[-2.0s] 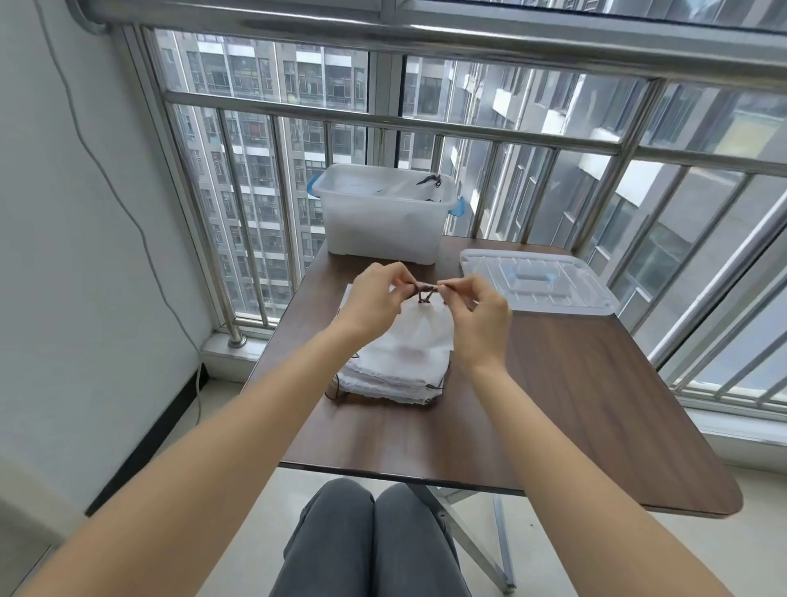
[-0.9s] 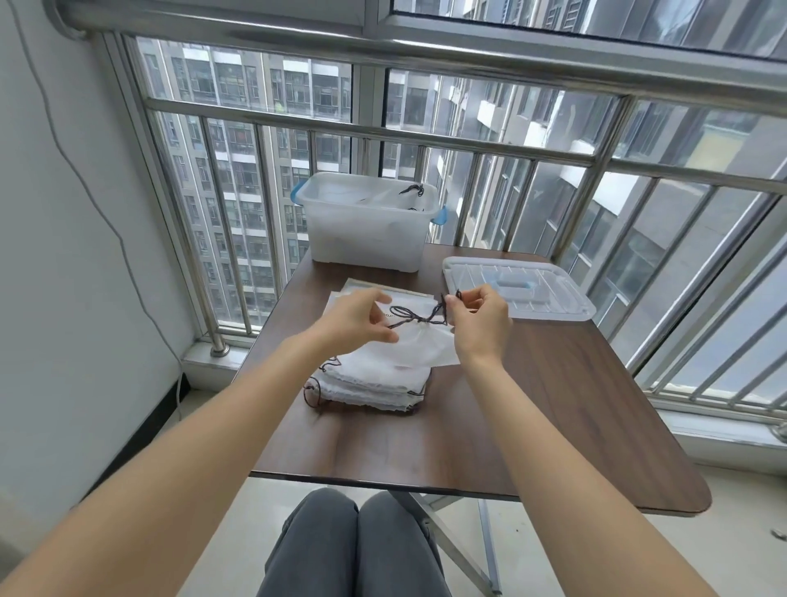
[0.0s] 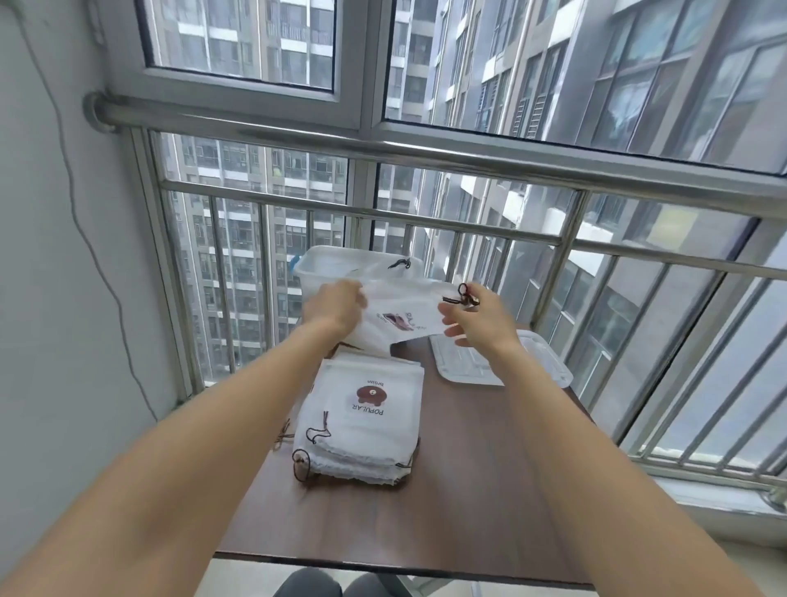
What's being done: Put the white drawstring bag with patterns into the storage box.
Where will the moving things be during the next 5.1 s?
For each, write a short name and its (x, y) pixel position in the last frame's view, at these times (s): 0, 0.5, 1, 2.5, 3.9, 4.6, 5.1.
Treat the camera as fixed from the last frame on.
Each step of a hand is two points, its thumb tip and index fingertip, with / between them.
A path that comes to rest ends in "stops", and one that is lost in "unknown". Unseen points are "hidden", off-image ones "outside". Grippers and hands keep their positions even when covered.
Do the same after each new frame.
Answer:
white drawstring bag with brown bear print: (393, 315) (370, 239) (367, 260) (362, 275) stops
white drawstring bag with brown bear print: (366, 406) (366, 406) (366, 406) (366, 406) (385, 373) (394, 373) (382, 389)
left hand: (351, 296)/(363, 301) (314, 215)/(331, 207) (352, 270)/(342, 278) (355, 368)/(360, 369) (333, 350)/(330, 355) (314, 345)/(316, 348) (374, 374)/(348, 386)
right hand: (441, 302)/(449, 300) (411, 231)/(409, 236) (407, 266)/(399, 262) (391, 389)/(386, 379) (443, 363)/(433, 366) (469, 368)/(461, 368) (409, 374)/(423, 384)

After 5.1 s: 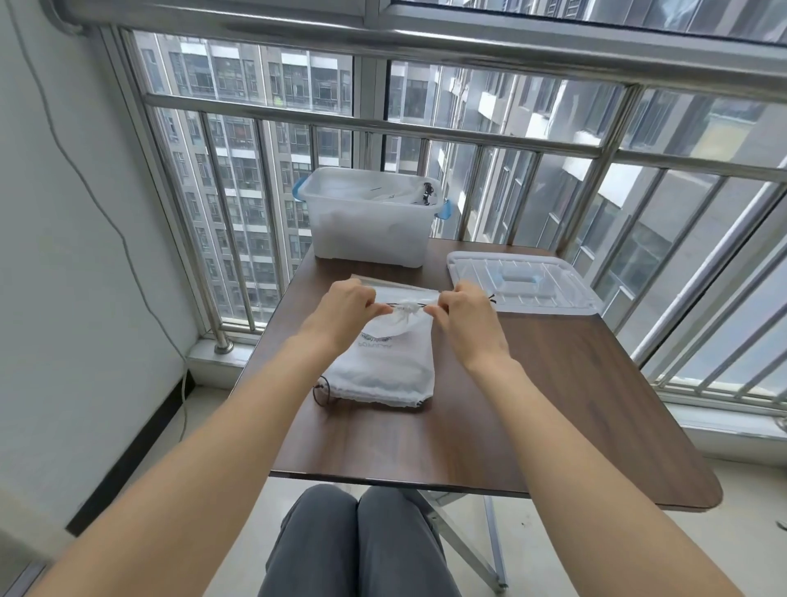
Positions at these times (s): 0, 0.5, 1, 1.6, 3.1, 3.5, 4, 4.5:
white drawstring bag with brown bear print: (398, 320) (400, 311) (396, 309) (412, 294) (373, 292) (390, 319) (390, 323) (397, 327)
left hand: (390, 301)/(362, 314) (375, 293)/(345, 318) (380, 295)/(396, 309) (391, 292)/(404, 290) (402, 313)/(401, 315) (380, 300)/(377, 302) (383, 292)/(371, 293) (372, 302)/(364, 310)
right hand: (427, 301)/(443, 312) (431, 302)/(440, 316) (411, 303)/(397, 311) (387, 313)/(381, 331) (400, 324)/(398, 329) (414, 313)/(419, 329) (419, 312)/(424, 326) (429, 307)/(433, 317)

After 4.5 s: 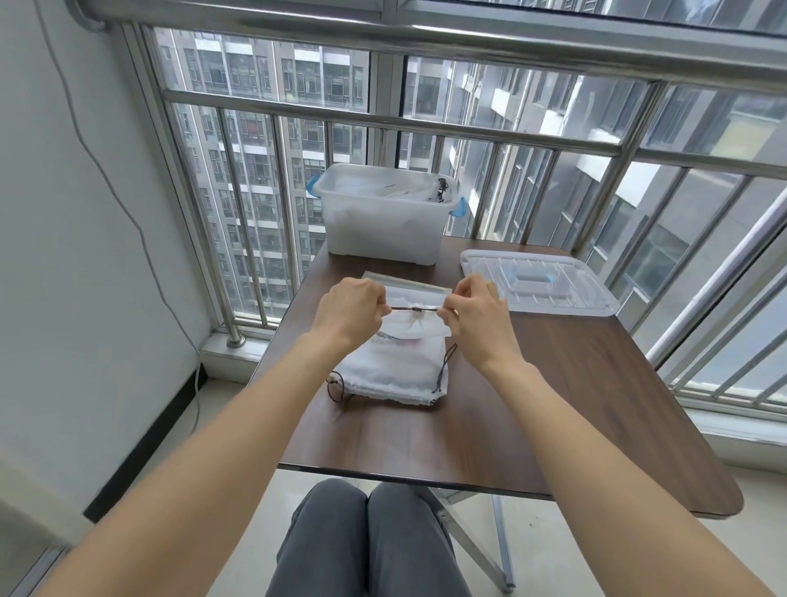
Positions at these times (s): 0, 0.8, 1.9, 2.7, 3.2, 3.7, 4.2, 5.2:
white drawstring bag with brown bear print: (412, 325) (416, 330) (417, 329) (419, 342) (418, 335) (413, 338) (406, 344) (417, 331)
left hand: (387, 299)/(379, 307) (397, 268)/(384, 285) (416, 287)/(432, 270) (423, 304)/(425, 284) (414, 295)/(406, 292) (413, 280)/(421, 286) (407, 287)/(421, 293) (381, 275)/(389, 279)
right hand: (444, 305)/(448, 316) (449, 302)/(446, 313) (437, 294)/(426, 284) (428, 294)/(424, 299) (421, 301)/(418, 298) (428, 289)/(438, 291) (426, 291)/(428, 297) (443, 284)/(445, 287)

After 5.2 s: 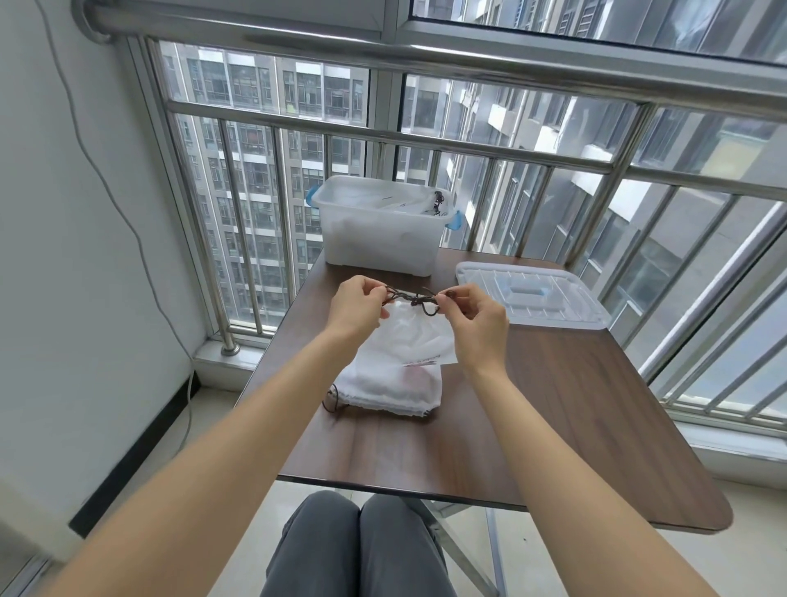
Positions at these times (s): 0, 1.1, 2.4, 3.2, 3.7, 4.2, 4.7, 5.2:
left hand: (377, 286)/(385, 290) (380, 303)/(383, 308) (428, 303)/(440, 297) (405, 289)/(405, 297) (418, 304)/(418, 303) (406, 312)/(414, 296) (405, 309)/(394, 292) (411, 312)/(414, 303)
right hand: (438, 296)/(440, 299) (445, 310)/(449, 315) (437, 307)/(441, 303) (445, 326)/(457, 323) (443, 320)/(441, 320) (456, 300)/(460, 301) (439, 333)/(423, 286) (428, 308)/(429, 306)

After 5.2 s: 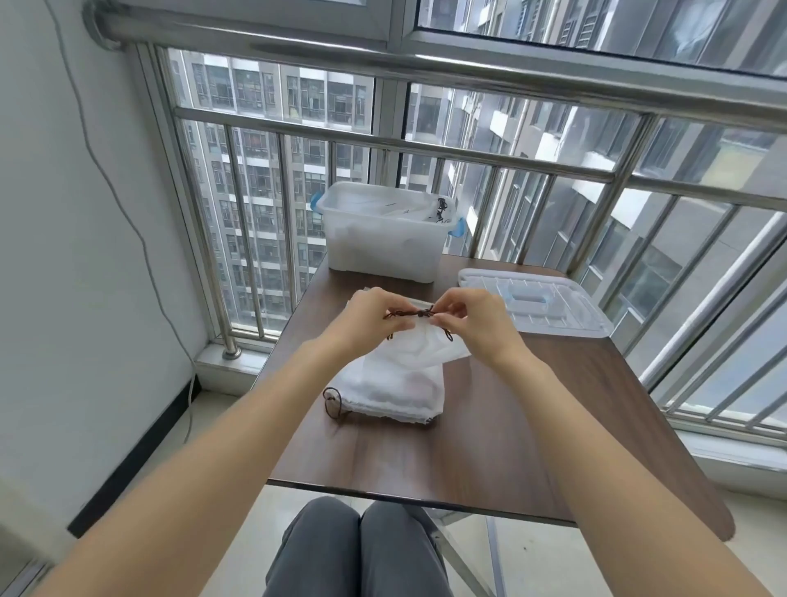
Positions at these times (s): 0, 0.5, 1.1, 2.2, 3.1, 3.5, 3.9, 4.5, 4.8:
white drawstring bag with brown bear print: (416, 347) (408, 286) (404, 162) (398, 210) (392, 216) (392, 208) stops
white drawstring bag with black cartoon print: (390, 385) (390, 385) (390, 385) (390, 385) (390, 385) (390, 385) (390, 385) (394, 346) (404, 330)
left hand: (414, 319)/(418, 310) (432, 254)/(415, 215) (353, 125)/(366, 126) (385, 203)/(378, 197) (363, 207)/(365, 207) (392, 187)/(391, 190) (392, 311)/(391, 310) (371, 339)/(365, 343) (374, 301)/(367, 299)
right hand: (432, 316)/(432, 313) (446, 249)/(444, 242) (453, 174)/(457, 161) (426, 216)/(426, 221) (421, 218)/(422, 226) (435, 203)/(426, 195) (428, 317)/(420, 302) (420, 365)/(436, 370) (448, 322)/(445, 329)

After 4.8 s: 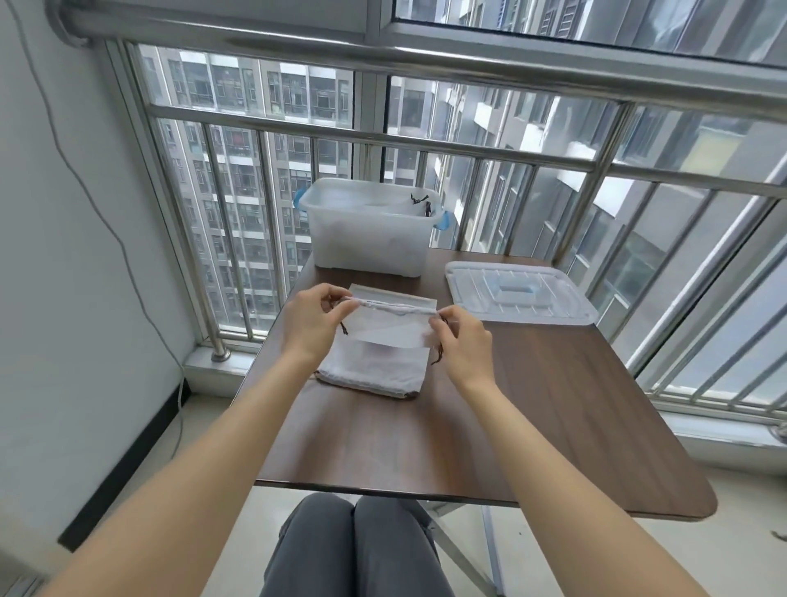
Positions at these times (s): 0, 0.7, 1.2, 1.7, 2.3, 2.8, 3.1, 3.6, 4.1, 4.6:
white drawstring bag with black cartoon print: (389, 325) (390, 324) (388, 330) (393, 336) (392, 328) (382, 331) (380, 337) (383, 330) (384, 339) (385, 345)
left hand: (359, 297)/(352, 295) (330, 288)/(339, 300) (319, 295)/(333, 300) (377, 326)/(348, 314) (345, 306)/(331, 322) (324, 313)/(320, 326) (353, 311)/(354, 333) (388, 300)/(391, 303) (392, 310)/(393, 280) (388, 337)/(408, 318)
right hand: (434, 316)/(431, 322) (458, 307)/(452, 306) (466, 314)/(461, 310) (418, 324)/(422, 319) (435, 315)/(442, 322) (443, 322)/(443, 331) (406, 336)/(409, 345) (388, 314)/(379, 322) (397, 338)/(393, 342) (399, 348)/(371, 352)

